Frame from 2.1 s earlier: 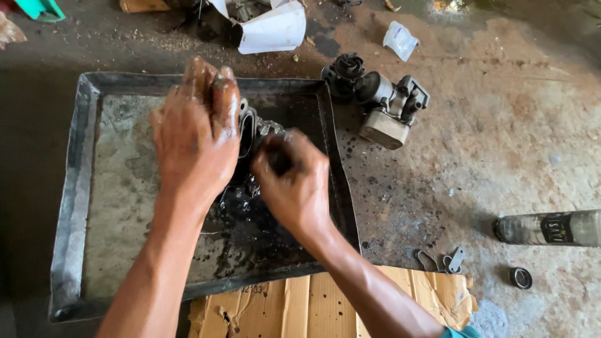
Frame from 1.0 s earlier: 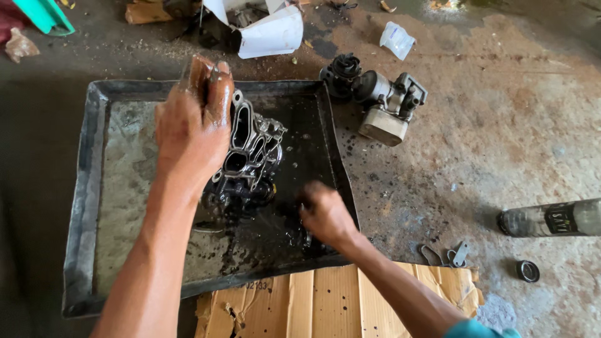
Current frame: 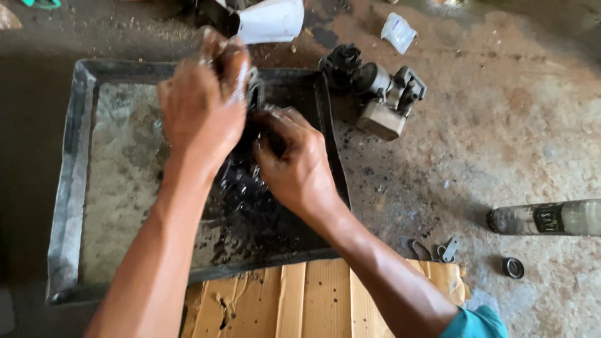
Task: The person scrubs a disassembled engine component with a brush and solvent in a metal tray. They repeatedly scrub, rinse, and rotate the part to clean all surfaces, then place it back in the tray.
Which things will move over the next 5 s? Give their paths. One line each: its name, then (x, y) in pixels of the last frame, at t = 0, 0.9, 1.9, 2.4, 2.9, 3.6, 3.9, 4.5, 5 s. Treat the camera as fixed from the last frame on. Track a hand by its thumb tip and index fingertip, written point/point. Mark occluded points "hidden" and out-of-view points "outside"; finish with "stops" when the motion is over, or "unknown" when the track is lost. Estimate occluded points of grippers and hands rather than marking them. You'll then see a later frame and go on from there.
black engine oil filter housing with yellow cap: (242, 150) (245, 151) (257, 136) (254, 133) (258, 142) (252, 143) (250, 139) (233, 145) (221, 139)
small dark scrubbing pad: (270, 139) (266, 144) (281, 164) (262, 152) (260, 152) (297, 189) (279, 167) (291, 196) (255, 146)
left hand: (242, 62)/(230, 83) (244, 69)/(226, 90) (241, 56)/(234, 82) (243, 61)/(233, 82) (253, 61)/(238, 76) (245, 55)/(233, 68) (252, 52)/(233, 65) (244, 57)/(154, 28) (206, 62)/(120, 41)
right hand: (262, 146)/(256, 117) (267, 160)/(258, 125) (286, 173)/(280, 150) (279, 177)/(243, 148) (286, 185)/(261, 150) (310, 213)/(300, 182) (290, 183)/(281, 157) (296, 205)/(289, 185) (250, 146)/(245, 127)

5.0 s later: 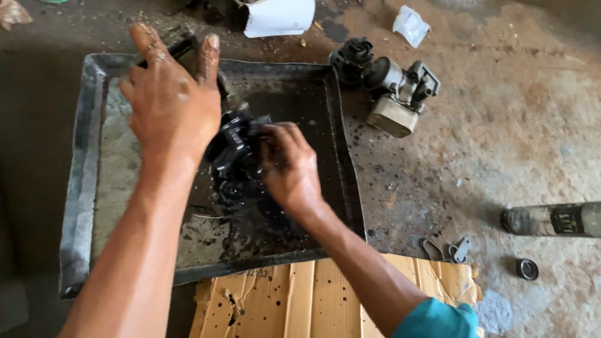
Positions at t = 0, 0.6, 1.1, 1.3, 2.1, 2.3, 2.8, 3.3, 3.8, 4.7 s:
black engine oil filter housing with yellow cap: (230, 131) (244, 129) (240, 133) (253, 132) (268, 133) (246, 134) (229, 132) (216, 133) (220, 143) (223, 194)
small dark scrubbing pad: (265, 139) (276, 140) (302, 173) (321, 180) (295, 141) (309, 173) (289, 141) (269, 137) (274, 143) (303, 168)
left hand: (216, 51)/(128, 28) (236, 59)/(171, 38) (262, 66)/(221, 39) (253, 72)/(217, 48) (273, 76)/(234, 57) (252, 71)/(210, 52) (224, 80)/(175, 62) (198, 91)/(158, 77) (204, 107)/(170, 92) (153, 184)/(137, 186)
right hand: (260, 139)/(255, 119) (269, 137)/(271, 125) (310, 188)/(306, 169) (331, 196)/(325, 177) (293, 144)/(289, 126) (314, 180)/(308, 164) (290, 157)/(293, 139) (273, 150)/(275, 132) (284, 154)/(284, 141) (302, 166)/(299, 151)

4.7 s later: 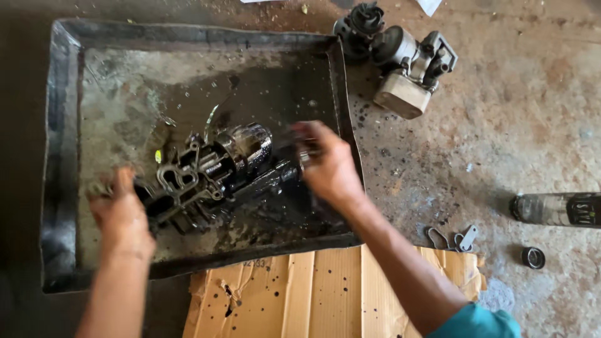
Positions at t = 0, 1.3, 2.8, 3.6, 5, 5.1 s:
black engine oil filter housing with yellow cap: (211, 178) (231, 149) (221, 154) (222, 163) (229, 156) (230, 155)
small dark scrubbing pad: (300, 150) (226, 84) (252, 139) (322, 195) (282, 123) (279, 120)
left hand: (128, 170)/(110, 171) (250, 195)/(194, 136) (235, 207)/(193, 133) (209, 208)/(211, 119) (234, 213)/(213, 121) (234, 212)/(212, 124)
right hand: (299, 149)/(296, 131) (229, 116)/(219, 103) (254, 145)/(250, 132) (322, 196)/(318, 192) (284, 122)/(277, 115) (275, 120)/(269, 115)

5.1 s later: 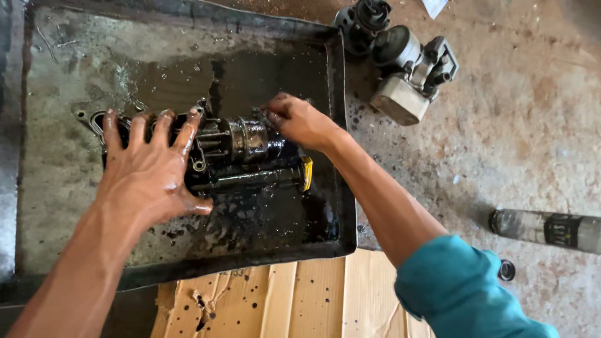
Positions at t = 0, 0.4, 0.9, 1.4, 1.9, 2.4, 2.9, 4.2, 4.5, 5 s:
small dark scrubbing pad: (269, 115) (258, 148) (255, 126) (239, 136) (238, 126) (282, 127) (212, 124) (222, 137) (227, 136) (219, 152)
right hand: (266, 115)/(258, 109) (264, 157)/(260, 146) (253, 149)/(251, 130) (243, 171)/(245, 146) (236, 144)/(237, 125) (281, 126)/(271, 114) (209, 129)/(207, 115) (245, 160)/(212, 143) (261, 154)/(231, 136) (229, 157)/(222, 139)

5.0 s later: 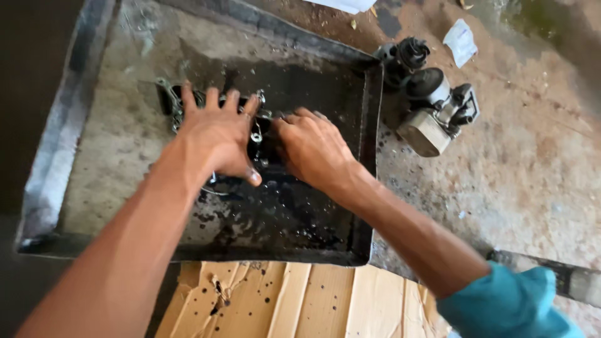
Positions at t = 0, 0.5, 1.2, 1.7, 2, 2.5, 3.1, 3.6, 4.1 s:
black engine oil filter housing with yellow cap: (260, 146) (261, 138) (262, 140) (271, 138) (265, 140) (267, 154) (250, 147) (277, 135) (276, 147)
small dark scrubbing pad: (275, 139) (274, 136) (273, 131) (338, 124) (330, 135) (302, 131) (324, 138) (332, 127) (288, 115)
left hand: (258, 187)/(253, 94) (258, 187)/(256, 94) (257, 188)/(256, 97) (274, 186)/(259, 97) (283, 170)/(261, 89) (255, 160)/(261, 95) (277, 154)/(239, 99) (267, 151)/(270, 78) (287, 175)/(264, 104)
right hand: (283, 146)/(280, 128) (283, 135)/(279, 119) (276, 146)/(273, 135) (341, 132)/(336, 116) (332, 140)/(320, 124) (290, 152)/(306, 125) (322, 145)/(322, 130) (336, 137)/(339, 115) (296, 109)/(299, 114)

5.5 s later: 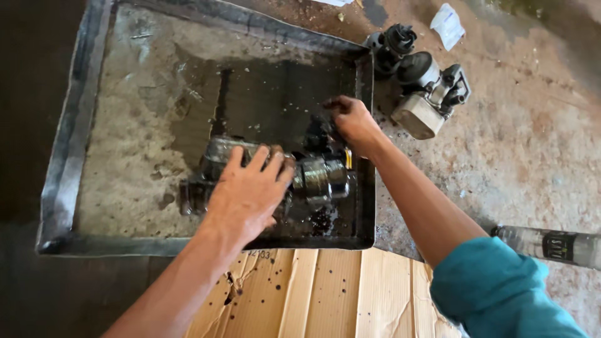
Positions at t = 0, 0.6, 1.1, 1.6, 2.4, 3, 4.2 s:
black engine oil filter housing with yellow cap: (272, 180) (275, 154) (281, 158) (286, 149) (286, 144) (285, 137) (294, 147)
small dark scrubbing pad: (327, 117) (324, 91) (299, 138) (293, 127) (322, 144) (328, 115) (345, 165)
left hand: (269, 223)/(287, 163) (254, 192)/(295, 154) (272, 204)/(271, 130) (296, 194)/(276, 128) (276, 180)/(273, 130) (288, 190)/(269, 129) (305, 190)/(270, 126)
right hand: (330, 113)/(320, 106) (326, 99)/(321, 84) (294, 154)/(291, 129) (299, 149)/(287, 133) (319, 176)/(312, 143) (323, 133)/(322, 116) (332, 179)/(343, 164)

